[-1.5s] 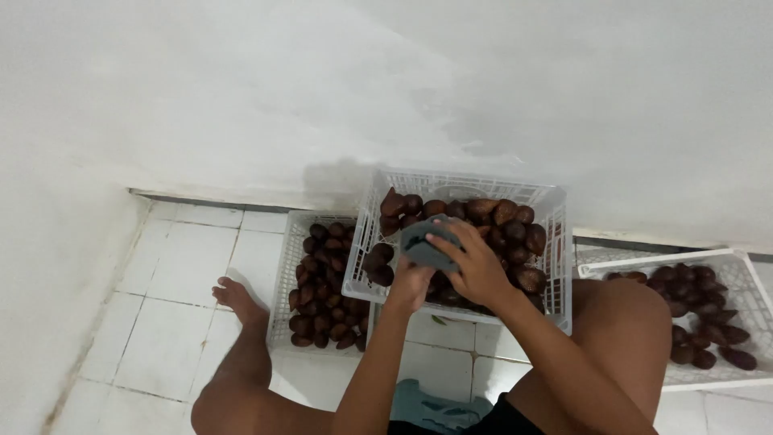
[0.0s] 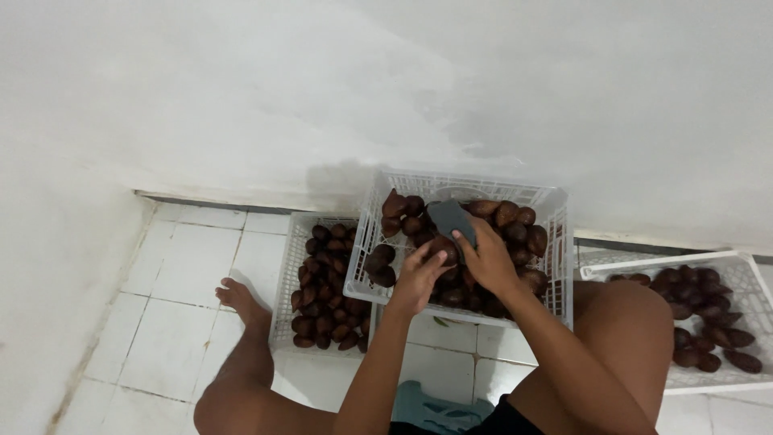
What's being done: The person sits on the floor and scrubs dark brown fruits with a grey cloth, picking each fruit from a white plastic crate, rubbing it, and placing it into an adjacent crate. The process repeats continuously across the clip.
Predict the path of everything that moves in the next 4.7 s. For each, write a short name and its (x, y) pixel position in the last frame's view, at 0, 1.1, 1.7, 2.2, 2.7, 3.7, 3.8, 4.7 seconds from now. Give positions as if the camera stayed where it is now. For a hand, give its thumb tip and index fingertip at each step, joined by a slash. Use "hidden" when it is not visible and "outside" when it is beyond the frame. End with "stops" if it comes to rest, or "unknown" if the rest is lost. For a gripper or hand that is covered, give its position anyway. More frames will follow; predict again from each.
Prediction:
grey cloth: (452, 221) (432, 240) (430, 244) (449, 226) (440, 245) (351, 230) (339, 229) (341, 290)
dark brown salak fruit: (442, 250) hidden hidden (440, 253) (411, 255) (337, 261) (322, 255) hidden
left hand: (446, 250)/(449, 236) (427, 247)/(432, 239) (437, 263)/(436, 238) (442, 248)/(448, 236) (443, 255)/(449, 247) (332, 276)/(328, 256) (319, 273)/(307, 256) (184, 269)/(194, 264)
right hand: (458, 230)/(456, 218) (445, 252)/(434, 226) (439, 258)/(430, 233) (455, 235)/(455, 221) (450, 257)/(442, 231) (336, 244)/(353, 249) (319, 243)/(338, 242) (331, 303)/(353, 293)

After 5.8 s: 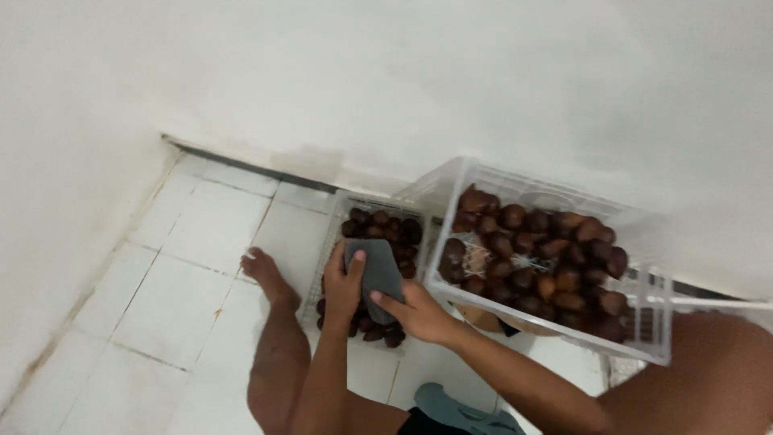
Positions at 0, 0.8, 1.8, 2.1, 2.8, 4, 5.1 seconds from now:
grey cloth: (376, 275) (669, 214) (687, 200) (644, 209) (627, 212) (581, 228) (571, 245)
large brown salak fruit: hidden (529, 216) (532, 212) (549, 228) (533, 243) (551, 251) (532, 239)
left hand: (358, 249)/(362, 239) (536, 236)/(527, 226) (548, 224)/(530, 194) (557, 224)/(555, 207) (532, 214)/(556, 230) (548, 245)/(548, 237) (561, 232)/(530, 219)
right hand: (379, 295)/(366, 291) (682, 214)/(667, 214) (690, 202)/(684, 196) (642, 222)/(640, 209) (614, 231)/(635, 204) (593, 205)/(573, 223) (588, 213)/(566, 227)

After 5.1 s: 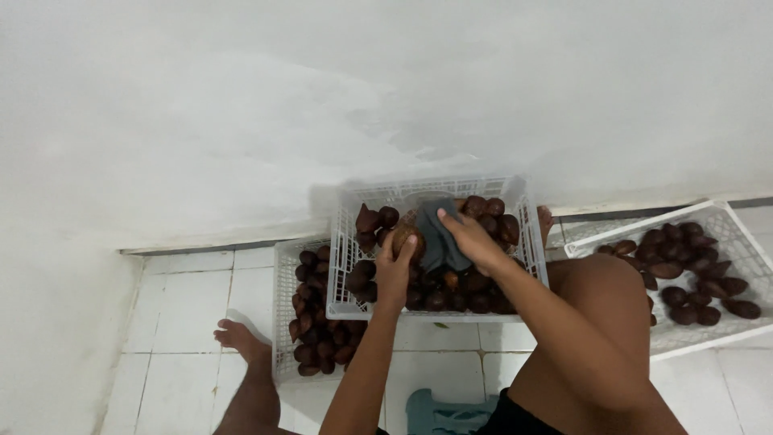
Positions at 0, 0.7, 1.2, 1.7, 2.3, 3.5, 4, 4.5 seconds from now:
grey cloth: (440, 234) (411, 239) (436, 225) (419, 241) (447, 227) (446, 232) (424, 235) (428, 239)
large brown salak fruit: (407, 242) (421, 243) (432, 244) (434, 247) (437, 250) (423, 241) hidden hidden
left hand: (415, 231)/(401, 223) (424, 245)/(425, 238) (429, 255)/(426, 232) (429, 254)/(418, 235) (438, 261)/(428, 236) (425, 255)/(409, 232) (429, 263)/(427, 253) (425, 256)/(417, 236)
right hand: (431, 205)/(441, 216) (408, 262)/(402, 242) (432, 204)/(435, 219) (422, 259)/(410, 235) (446, 209)/(451, 216) (447, 215)/(443, 218) (422, 245)/(424, 229) (430, 252)/(420, 228)

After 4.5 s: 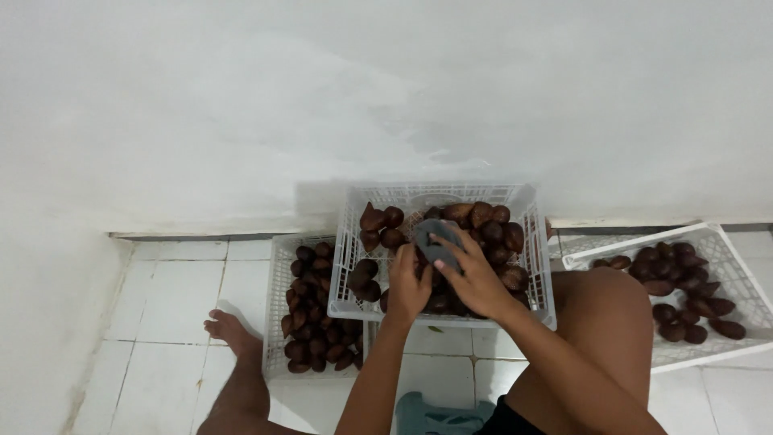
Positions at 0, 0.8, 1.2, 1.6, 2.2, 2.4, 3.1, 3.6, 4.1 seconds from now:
grey cloth: (436, 243) (428, 246) (456, 237) (434, 239) (429, 244) (454, 239) (455, 243) (397, 277) (316, 384)
large brown salak fruit: hidden hidden (441, 251) (442, 254) (443, 258) (443, 259) (444, 267) (376, 289) (307, 396)
left hand: (429, 261)/(423, 240) (430, 264)/(428, 239) (440, 263)/(433, 241) (436, 268)/(435, 250) (434, 270)/(431, 244) (445, 269)/(443, 245) (445, 275)/(445, 253) (371, 300)/(363, 279) (279, 318)/(273, 297)
right hand: (438, 256)/(429, 232) (434, 267)/(421, 242) (463, 218)/(464, 230) (434, 246)/(432, 232) (428, 257)/(427, 235) (448, 219)/(457, 223) (456, 234)/(453, 228) (375, 287)/(390, 273) (304, 389)/(317, 379)

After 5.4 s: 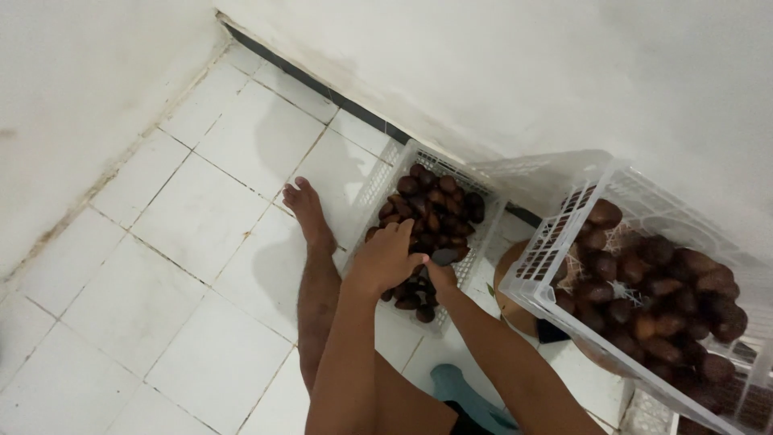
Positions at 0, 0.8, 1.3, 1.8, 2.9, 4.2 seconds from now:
grey cloth: (443, 257) (437, 284) (574, 353) (723, 341) outside (687, 286)
left hand: (426, 254)/(409, 221) (482, 267)/(450, 249) (567, 288)/(549, 323) (710, 277)/(691, 297) (623, 330)/(624, 297) (594, 258)/(607, 270)
right hand: (418, 251)/(432, 266) (424, 277)/(421, 268) (594, 365)/(592, 319) (705, 399)/outside outside (686, 300)/(684, 281)

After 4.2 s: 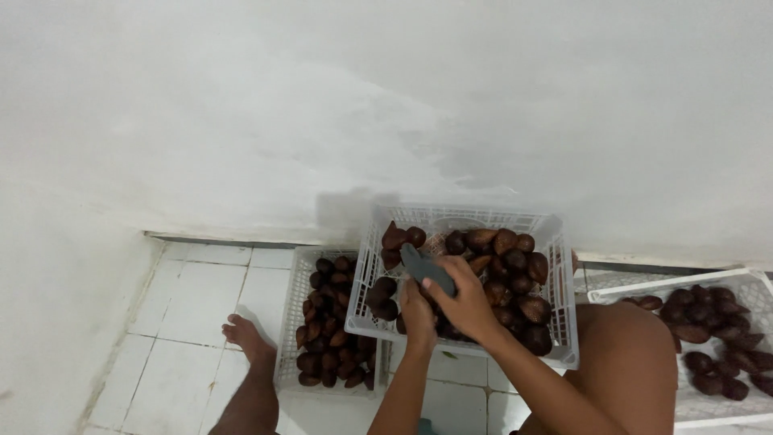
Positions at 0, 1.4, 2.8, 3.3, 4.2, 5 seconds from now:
grey cloth: (426, 269) (446, 288) (454, 298) (461, 295) stops
dark brown salak fruit: hidden (427, 295) (427, 291) (447, 309) (439, 297) (439, 296)
left hand: (408, 275)/(428, 277) (414, 273)/(432, 271) (409, 275)/(410, 271) (433, 289)/(450, 287) (432, 277)/(432, 274) (424, 280)/(426, 277)
right hand: (425, 280)/(428, 266) (442, 283)/(437, 270) (449, 273)/(446, 278) (454, 283)/(450, 296) (458, 269)/(457, 298) (460, 274)/(454, 293)

